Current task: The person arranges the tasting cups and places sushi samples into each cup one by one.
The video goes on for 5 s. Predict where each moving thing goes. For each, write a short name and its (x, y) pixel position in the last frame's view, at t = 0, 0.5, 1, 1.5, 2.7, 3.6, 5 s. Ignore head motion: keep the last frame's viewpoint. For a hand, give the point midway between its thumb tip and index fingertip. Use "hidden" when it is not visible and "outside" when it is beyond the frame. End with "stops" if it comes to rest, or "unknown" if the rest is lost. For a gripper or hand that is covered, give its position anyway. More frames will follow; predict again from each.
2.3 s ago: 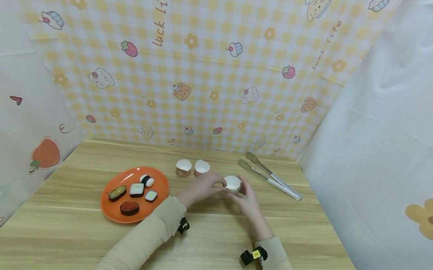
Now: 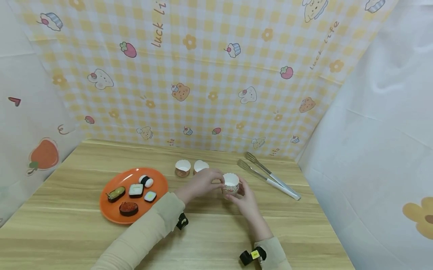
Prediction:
white patterned paper cup: (231, 181) (231, 180) (232, 178) (230, 174) (222, 164) (220, 168) (220, 170)
left hand: (222, 188) (222, 186) (223, 183) (221, 179) (215, 168) (213, 173) (214, 175)

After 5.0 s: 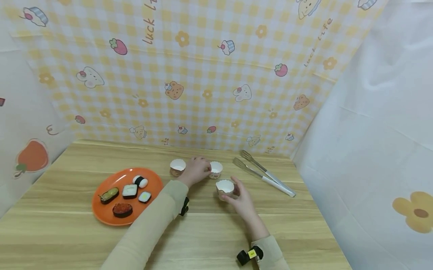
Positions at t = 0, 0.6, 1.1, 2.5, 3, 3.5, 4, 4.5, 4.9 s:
left hand: (209, 174) (209, 174) (209, 173) (215, 172) (220, 175) (224, 179) (225, 184) (224, 187) (223, 189)

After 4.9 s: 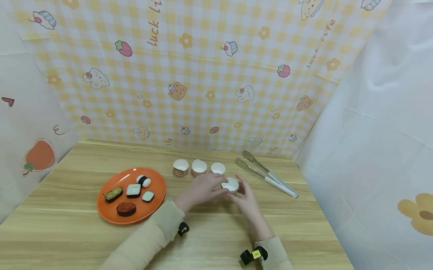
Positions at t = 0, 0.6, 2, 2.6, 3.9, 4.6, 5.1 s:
green paper cup: (230, 185) (229, 185) (228, 185) (227, 184) (222, 177) (211, 175) (203, 176)
left hand: (226, 189) (223, 189) (218, 191) (218, 189) (212, 182) (203, 181) (195, 183)

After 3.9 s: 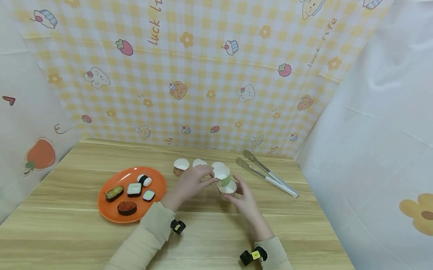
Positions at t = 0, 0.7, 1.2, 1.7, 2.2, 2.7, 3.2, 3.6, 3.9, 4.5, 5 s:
green paper cup: (223, 176) (212, 175) (204, 176) (198, 179) (192, 181) (189, 183) (185, 184) (184, 186) stops
left hand: (212, 182) (203, 180) (195, 182) (189, 185) (184, 187) (181, 189) (178, 191) (176, 192) stops

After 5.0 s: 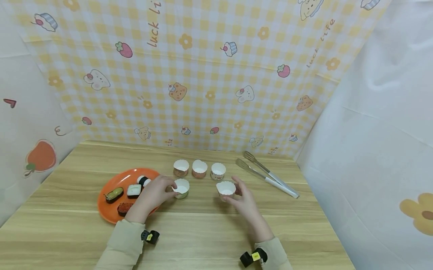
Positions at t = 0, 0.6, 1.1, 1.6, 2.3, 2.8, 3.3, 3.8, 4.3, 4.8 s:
left hand: (174, 194) (175, 190) (181, 182) (189, 178) (205, 184) (212, 188) (215, 191) (214, 193) (213, 195) (212, 196)

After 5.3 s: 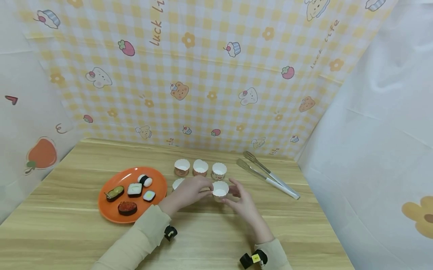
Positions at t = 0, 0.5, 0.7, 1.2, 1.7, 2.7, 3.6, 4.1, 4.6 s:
pink patterned paper cup: (220, 191) (215, 190) (214, 189) (211, 188) (208, 187) (205, 188) stops
left hand: (210, 195) (206, 193) (204, 192) (201, 190) (198, 189) (196, 191) (196, 191) (196, 185) (185, 179)
right hand: (224, 190) (224, 189) (225, 189) (228, 188) (236, 188) (255, 184) (263, 180) (269, 177) (277, 177)

